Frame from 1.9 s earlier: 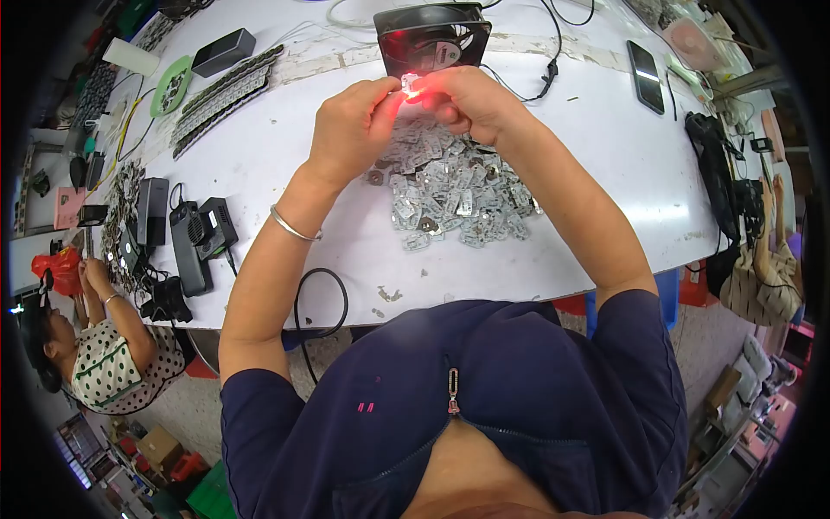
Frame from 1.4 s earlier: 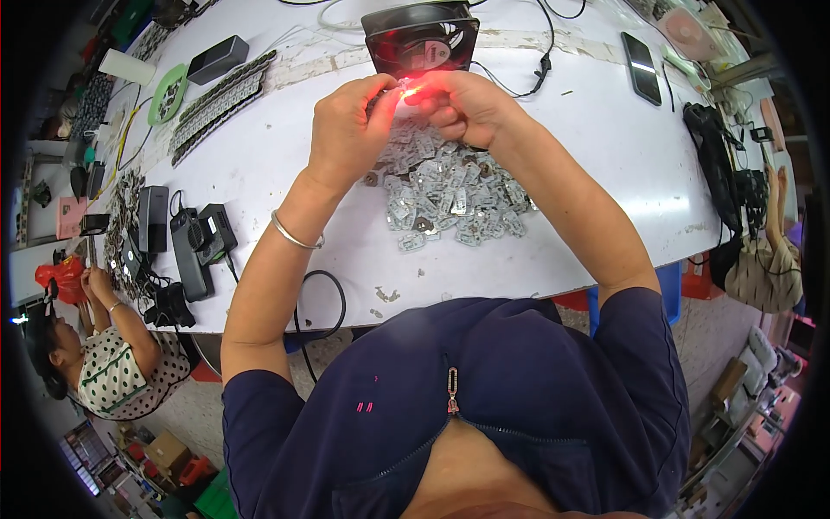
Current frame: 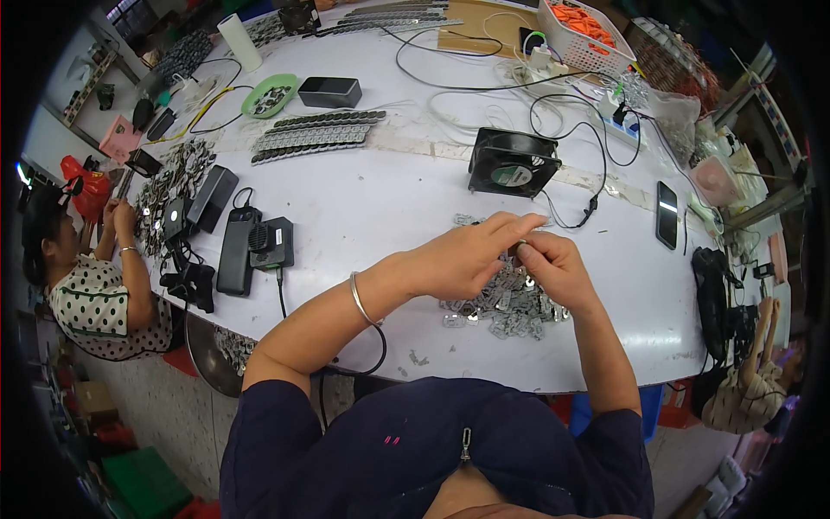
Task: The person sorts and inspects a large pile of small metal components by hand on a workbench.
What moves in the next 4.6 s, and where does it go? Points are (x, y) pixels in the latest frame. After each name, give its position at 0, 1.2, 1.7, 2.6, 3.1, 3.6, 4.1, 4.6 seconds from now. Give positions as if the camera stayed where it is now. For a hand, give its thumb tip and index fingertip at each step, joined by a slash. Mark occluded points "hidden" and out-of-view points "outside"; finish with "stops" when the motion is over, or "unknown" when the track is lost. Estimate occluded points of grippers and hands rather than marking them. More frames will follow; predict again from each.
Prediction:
silver coin cell battery: (521, 244) (533, 245) (535, 217) (528, 191) (535, 240) (529, 246) (507, 243) (513, 227)
small LED circuit board: hidden (528, 243) (528, 216) (522, 195) (533, 234) hidden hidden hidden
left hand: (495, 264)/(543, 216) (522, 257)/(499, 270) (493, 215)/(505, 201) (504, 216)/(512, 190) (522, 244)/(523, 231) (498, 260)/(545, 229) (494, 258)/(526, 205) (494, 238)/(507, 216)
right hand: (517, 253)/(510, 260) (528, 248)/(541, 267) (528, 218)/(530, 239) (530, 195)/(530, 216) (537, 241)/(541, 252) (525, 251)/(519, 247) (507, 248)/(510, 261) (513, 232)/(525, 250)

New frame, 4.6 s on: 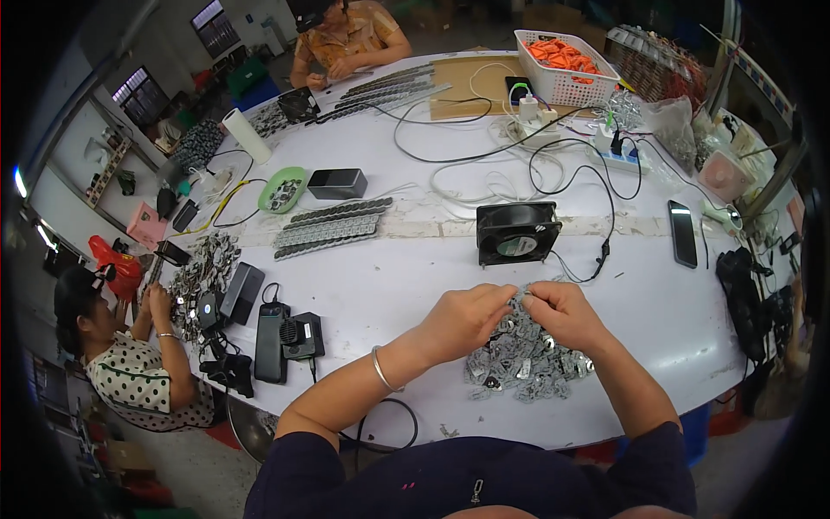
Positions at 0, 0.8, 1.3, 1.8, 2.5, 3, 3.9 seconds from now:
silver coin cell battery: (525, 296) (526, 260) (503, 265) (500, 265) (514, 272) (528, 296) (508, 294)
small LED circuit board: (520, 297) (517, 263) (496, 269) (493, 270) (507, 278) (520, 300) (500, 299)
left hand: (507, 311)/(516, 289) (505, 278)/(507, 263) (484, 275)/(489, 259) (483, 270)/(489, 257) (500, 288)/(498, 276) (513, 316)/(510, 304) (491, 310)/(490, 293)
right hand: (525, 301)/(540, 315) (526, 263)/(533, 276) (500, 267)/(503, 284) (496, 266)/(497, 282) (515, 274)/(523, 290) (527, 296)/(537, 318) (508, 296)/(509, 318)

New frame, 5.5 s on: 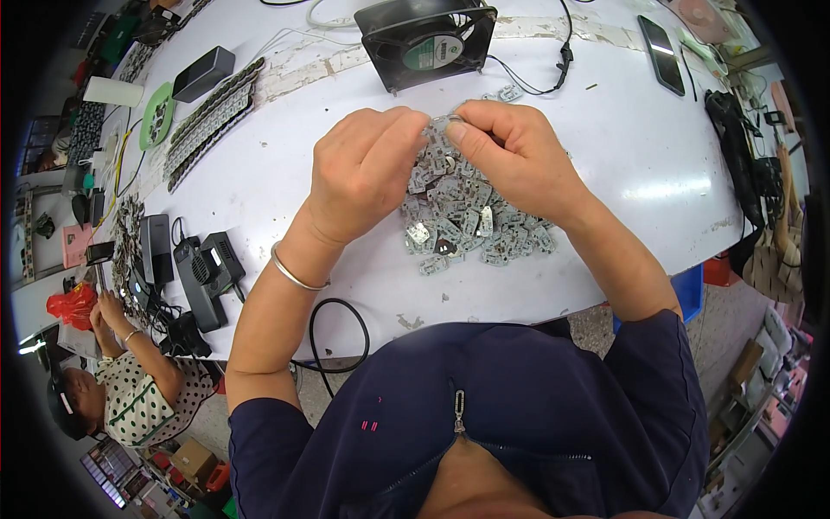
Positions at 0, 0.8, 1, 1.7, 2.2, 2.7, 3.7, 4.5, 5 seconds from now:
long strip of small circuit boards: (209, 147) (209, 147) (209, 147) (209, 147) (209, 147) (209, 147) (210, 145) (266, 151) (322, 154)
silver coin cell battery: (453, 122) (453, 107) (453, 109) (458, 109) (453, 120) (459, 127) (526, 105) (430, 105) (442, 129)
left hand: (416, 138)/(423, 118) (413, 133)/(416, 104) (424, 139)/(419, 114) (434, 142)/(423, 117) (430, 150)/(421, 132) (433, 146)/(430, 133) (244, 126)/(240, 107) (328, 120)/(332, 103) (397, 146)/(401, 129)
right hand: (453, 131)/(479, 153) (448, 115)/(443, 128) (449, 115)/(466, 142) (453, 114)/(437, 128) (451, 126)/(467, 163) (461, 131)/(469, 151) (526, 108)/(512, 118) (436, 117)/(430, 130) (443, 138)/(447, 155)

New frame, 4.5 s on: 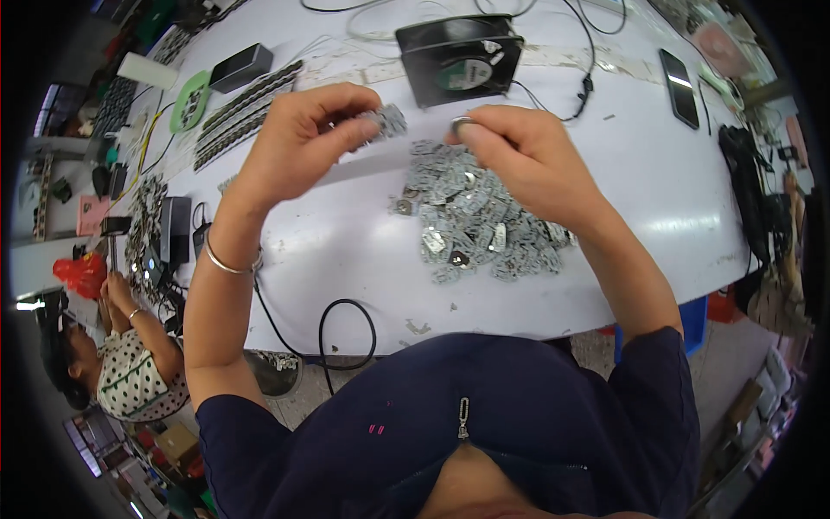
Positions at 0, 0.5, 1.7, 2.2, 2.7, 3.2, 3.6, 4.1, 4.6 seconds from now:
long strip of small circuit boards: (305, 148) (371, 156) (378, 143) (359, 147) (351, 147) (384, 187) (396, 198) (384, 170) (375, 149)
silver coin cell battery: (462, 125) (470, 148) (486, 120) (462, 104) (449, 92) (519, 150) (477, 161) (473, 144) (481, 121)
small LED circuit board: hidden hidden (475, 125) (453, 114) (438, 101) hidden hidden hidden hidden
left hand: (366, 128)/(370, 112) (428, 159)/(432, 144) (444, 141)/(456, 107) (428, 123)/(444, 96) (429, 119)/(425, 96) (472, 189)/(494, 142) (480, 198)/(510, 117) (443, 161)/(442, 169) (439, 134)/(445, 112)
right hand: (467, 136)/(459, 148) (470, 156)/(472, 173) (481, 127)/(491, 154) (463, 108)/(481, 132) (447, 93)/(463, 122) (513, 159)/(520, 170) (476, 171)/(473, 186) (473, 149)/(495, 174) (474, 129)/(484, 156)

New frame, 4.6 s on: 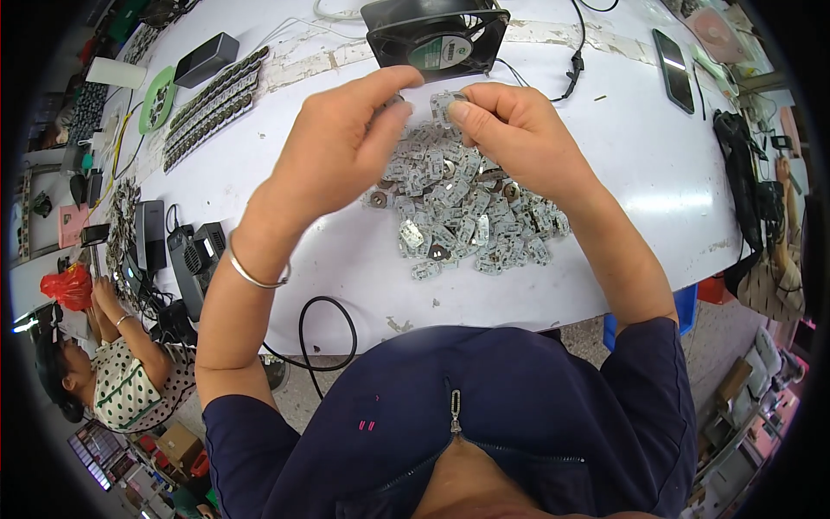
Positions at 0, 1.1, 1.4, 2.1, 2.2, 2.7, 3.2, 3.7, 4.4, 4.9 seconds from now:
long strip of small circuit boards: (322, 153) (309, 146) (318, 150) (363, 178) (355, 181) (347, 165) (330, 151) (319, 145) (347, 149) (356, 155)
silver coin cell battery: (456, 103) (427, 80) (437, 78) (465, 150) (455, 153) (449, 124) (447, 107) (426, 94) (448, 88) (457, 108)
small LED circuit board: (444, 106) (418, 89) (425, 86) hidden hidden hidden hidden hidden hidden hidden
small LED circuit board: hidden hidden hidden hidden hidden hidden (436, 112) (418, 106) (436, 99) (444, 116)
left hand: (409, 119)/(416, 94) (401, 102)/(401, 77) (415, 111)/(410, 84) (453, 183)/(482, 111) (452, 185)/(485, 113) (421, 151)/(404, 155) (405, 132)/(405, 115) (396, 112)/(403, 88) (432, 127)/(421, 100) (442, 138)/(431, 112)
right hand: (449, 112)/(462, 141) (426, 87)/(446, 110) (433, 83)/(448, 115) (469, 164)/(473, 176) (459, 163)/(465, 181) (447, 134)/(465, 154) (442, 122)/(462, 148) (427, 103)/(450, 130) (442, 95)/(449, 124) (455, 119)/(460, 145)

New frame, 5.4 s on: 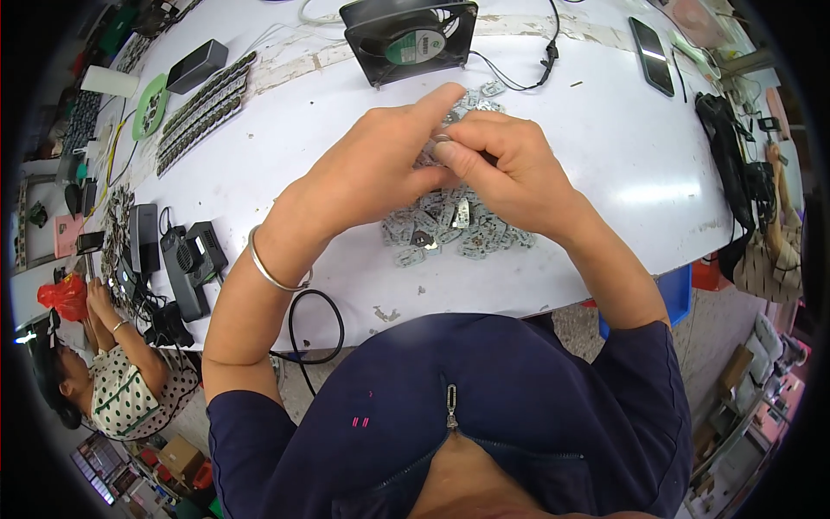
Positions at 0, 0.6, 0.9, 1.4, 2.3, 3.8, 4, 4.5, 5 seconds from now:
long strip of small circuit boards: (357, 171) (347, 159) (326, 147) (310, 153) (356, 173) (313, 140) (307, 144) (302, 139) (316, 153)
silver coin cell battery: (440, 143) (438, 127) (430, 101) (407, 90) (465, 128) (424, 98) (417, 101) (400, 88) (420, 88)
small LED circuit board: hidden hidden (421, 108) (401, 104) hidden hidden hidden hidden hidden
small LED circuit board: hidden hidden hidden hidden hidden (412, 106) (407, 110) (394, 100) (408, 98)
left hand: (445, 178)/(464, 92) (398, 160)/(386, 176) (392, 136)/(396, 117) (378, 111)/(386, 85) (430, 162)/(452, 102) (385, 119)/(389, 92) (381, 123)/(389, 94) (375, 107)/(376, 85) (400, 124)/(392, 101)
right hand: (449, 150)/(447, 156) (432, 138)/(440, 152) (427, 110)/(454, 136) (407, 97)/(435, 122) (464, 140)/(470, 147) (419, 109)/(432, 130) (416, 107)/(440, 132) (401, 93)/(425, 115) (416, 99)/(440, 125)

